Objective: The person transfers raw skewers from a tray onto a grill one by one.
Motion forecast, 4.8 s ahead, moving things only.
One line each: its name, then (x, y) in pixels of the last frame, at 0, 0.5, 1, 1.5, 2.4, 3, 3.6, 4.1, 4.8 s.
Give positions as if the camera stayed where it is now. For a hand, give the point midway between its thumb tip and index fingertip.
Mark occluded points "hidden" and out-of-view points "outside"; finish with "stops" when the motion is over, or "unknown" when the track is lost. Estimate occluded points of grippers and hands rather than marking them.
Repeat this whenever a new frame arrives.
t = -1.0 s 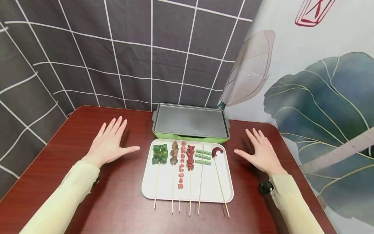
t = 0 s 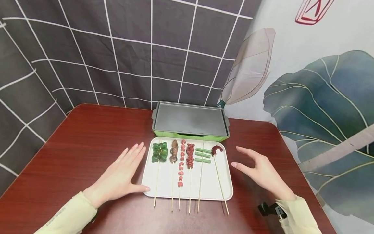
octopus tentacle skewer: (214, 152) (214, 152) (214, 152) (214, 151) (224, 127) (217, 112) stops
left hand: (149, 169) (153, 176) stops
right hand: (238, 156) (228, 167) (224, 173) (221, 183) (234, 163) (222, 133) (220, 132) (225, 137) (221, 160)

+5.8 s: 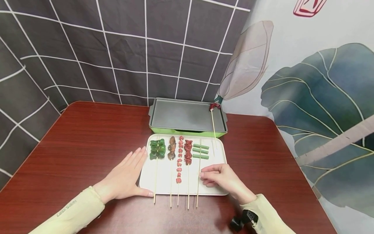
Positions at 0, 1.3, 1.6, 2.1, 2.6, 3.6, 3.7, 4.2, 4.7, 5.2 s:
green bean skewer: (200, 152) (200, 152) (201, 152) (203, 149) (198, 150) (201, 124) (204, 121) (211, 101) (202, 106) (201, 108)
right hand: (203, 175) (200, 178) (201, 177) (206, 177) (206, 182) (209, 160) (211, 154) (216, 128) (207, 126) (204, 126)

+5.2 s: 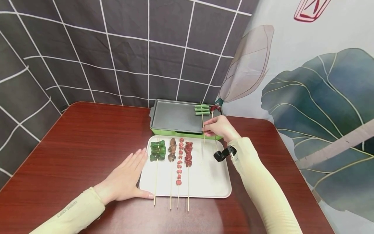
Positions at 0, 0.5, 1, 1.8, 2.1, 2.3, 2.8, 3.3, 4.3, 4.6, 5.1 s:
right hand: (205, 128) (207, 123) (210, 124) (212, 149) (209, 157) (207, 163) (200, 173) (194, 178) (191, 181) stops

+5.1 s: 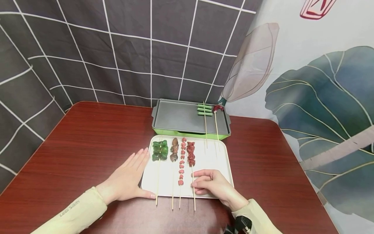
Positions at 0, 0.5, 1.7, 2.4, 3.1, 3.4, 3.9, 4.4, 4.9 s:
dark red meat skewer: (191, 155) (191, 154) (191, 144) (196, 125) (195, 108) (194, 109) stops
right hand: (195, 182) (196, 182) (199, 175) (203, 156) (199, 131) (198, 128) (197, 127) (196, 129) (197, 126)

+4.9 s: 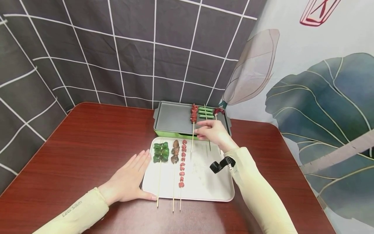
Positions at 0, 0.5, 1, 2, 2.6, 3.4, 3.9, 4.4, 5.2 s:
right hand: (198, 128) (200, 132) (199, 144) (191, 180) (185, 189) (185, 189) (192, 190) (195, 191) (200, 191)

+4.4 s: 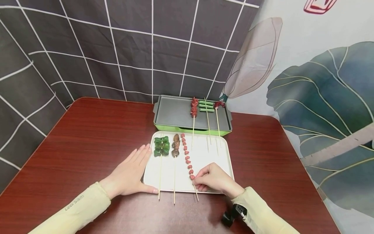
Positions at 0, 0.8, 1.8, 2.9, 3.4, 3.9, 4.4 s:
pink mini sausage skewer: (188, 157) (189, 156) (184, 157) (177, 139) (179, 116) (183, 111) (186, 114)
right hand: (196, 185) (201, 185) (198, 189) (189, 172) (183, 142) (186, 130) (188, 132)

